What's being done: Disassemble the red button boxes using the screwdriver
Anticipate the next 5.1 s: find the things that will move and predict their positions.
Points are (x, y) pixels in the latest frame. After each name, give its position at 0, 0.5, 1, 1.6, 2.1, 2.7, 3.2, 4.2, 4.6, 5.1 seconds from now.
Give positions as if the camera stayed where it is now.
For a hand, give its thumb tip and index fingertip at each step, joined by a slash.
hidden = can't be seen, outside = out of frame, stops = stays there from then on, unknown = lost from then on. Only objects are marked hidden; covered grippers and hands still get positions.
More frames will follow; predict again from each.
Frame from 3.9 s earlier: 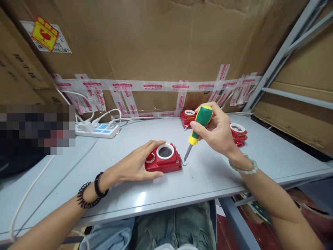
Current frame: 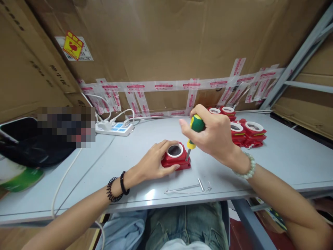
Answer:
green and yellow screwdriver: (193, 138) (193, 138) (188, 138) (191, 139) (192, 135) (188, 137) (189, 136) (187, 135) (189, 135) (186, 133)
left hand: (180, 166)/(181, 144) (179, 166)/(181, 145) (179, 166)/(180, 145) (182, 161)/(182, 142) (193, 143)/(194, 147) (191, 142)/(192, 139) (190, 141)/(192, 139) (193, 146)/(189, 139) (193, 146)/(190, 136) (192, 144)/(190, 140)
right hand: (182, 120)/(192, 122) (181, 119)/(197, 124) (177, 131)/(180, 120) (180, 132)/(186, 123) (180, 131)/(188, 120) (182, 133)/(177, 115) (186, 133)/(184, 111) (185, 136)/(183, 119) (185, 135)/(184, 120) (187, 135)/(183, 114)

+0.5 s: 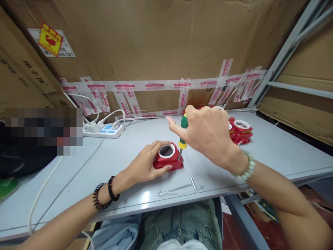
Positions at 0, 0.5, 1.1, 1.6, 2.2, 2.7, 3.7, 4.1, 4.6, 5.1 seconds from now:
green and yellow screwdriver: (183, 138) (177, 138) (180, 139) (181, 135) (178, 137) (179, 136) (177, 135) (179, 135) (176, 133) (182, 134)
left hand: (171, 166)/(172, 145) (170, 166)/(172, 145) (173, 162)/(174, 142) (184, 143)/(185, 146) (181, 142)/(183, 139) (180, 141)/(183, 139) (184, 146)/(180, 139) (183, 146)/(180, 136) (183, 144)/(181, 140) (178, 144)/(180, 140)
right hand: (171, 119)/(187, 123) (166, 131)/(170, 120) (169, 132)/(175, 122) (169, 132)/(177, 120) (171, 133)/(165, 115) (175, 133)/(172, 111) (175, 136)/(173, 119) (175, 135)/(173, 120) (177, 135)/(173, 113) (183, 133)/(177, 115)

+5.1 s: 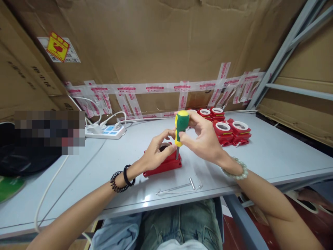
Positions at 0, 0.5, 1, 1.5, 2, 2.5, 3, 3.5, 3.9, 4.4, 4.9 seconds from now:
green and yellow screwdriver: (180, 134) (187, 131) (192, 125) (181, 126) (175, 125) (174, 125) (173, 127) (170, 127) (172, 127) stops
small silver screw: (177, 159) (176, 159) (169, 173) (162, 188) stops
left hand: (176, 144)/(178, 140) (181, 163)/(177, 162) (186, 185)/(178, 178) (170, 168)/(169, 145) stops
right hand: (181, 134)/(175, 116) (189, 126)/(189, 111) (192, 120)/(196, 105) (181, 123)/(183, 104) (172, 124)/(171, 108) (165, 116)/(170, 106) (166, 112)/(170, 108) (161, 118)/(168, 116) (168, 122)/(165, 117) (167, 121)/(166, 118) (168, 123)/(165, 113)

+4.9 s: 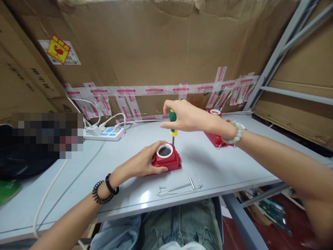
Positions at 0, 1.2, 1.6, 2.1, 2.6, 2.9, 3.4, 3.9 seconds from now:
red button box: (165, 158) (164, 159) (165, 159) (164, 159) (164, 158) (164, 158) (172, 157) (175, 158)
green and yellow screwdriver: (173, 127) (177, 127) (173, 125) (181, 130) (183, 143) (185, 140) (173, 126) (165, 130)
small silver screw: hidden hidden (173, 146) (177, 160) (172, 167) (168, 172) (161, 183) (161, 183)
left hand: (168, 170)/(171, 147) (168, 170)/(170, 147) (168, 170)/(171, 147) (170, 172)/(170, 143) (176, 181)/(174, 180) (170, 180)/(170, 169) (167, 172)/(165, 149) (172, 172)/(166, 154)
right hand: (168, 125)/(165, 115) (170, 125)/(170, 109) (172, 124)/(170, 113) (179, 127)/(175, 110) (181, 142)/(177, 126) (184, 137)/(180, 122) (172, 122)/(172, 110) (164, 125)/(163, 117)

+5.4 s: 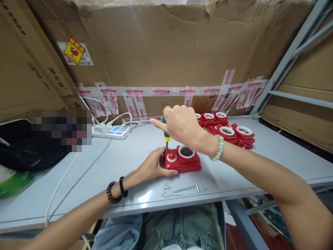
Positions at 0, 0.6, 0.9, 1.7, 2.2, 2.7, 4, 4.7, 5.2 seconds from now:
green and yellow screwdriver: (166, 133) (166, 134) (164, 134) (167, 135) (165, 133) (165, 131) (169, 132) (171, 131) (165, 124)
left hand: (178, 172)/(168, 157) (178, 172)/(169, 156) (178, 173)/(170, 155) (178, 174)/(170, 155) (178, 174)/(171, 155) (178, 173)/(171, 154) (178, 173)/(171, 155) (168, 154)/(170, 149) (166, 146)/(167, 147)
right hand: (155, 120)/(165, 120) (155, 124)/(164, 123) (160, 132)/(159, 127) (160, 130)/(156, 121) (165, 135)/(157, 125) (164, 131)/(160, 123) (169, 134)/(160, 116) (173, 132)/(163, 115) (171, 127)/(158, 111)

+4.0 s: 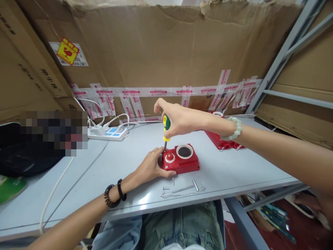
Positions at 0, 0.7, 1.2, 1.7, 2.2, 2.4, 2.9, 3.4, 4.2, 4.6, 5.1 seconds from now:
green and yellow screwdriver: (166, 132) (168, 131) (162, 124) (188, 116) (173, 134) (169, 142) (169, 141) (162, 150) (165, 148) stops
small silver screw: hidden (165, 151) (164, 146) (171, 164) (179, 184) stops
left hand: (176, 173)/(169, 155) (167, 154)/(168, 149) (164, 147)/(165, 147) (186, 187)/(184, 188) (172, 171)/(171, 147) (175, 172)/(174, 156) (175, 172)/(174, 156) (174, 172)/(172, 159) (174, 172)/(173, 159) (174, 172)/(174, 157) (175, 172)/(175, 156)
right hand: (167, 134)/(157, 116) (171, 132)/(160, 115) (168, 127)/(155, 112) (187, 120)/(181, 101) (172, 133)/(171, 121) (168, 141)/(166, 130) (168, 139)/(168, 128) (146, 142)/(153, 140) (155, 144)/(161, 139) (157, 148)/(159, 138) (162, 141)/(155, 137)

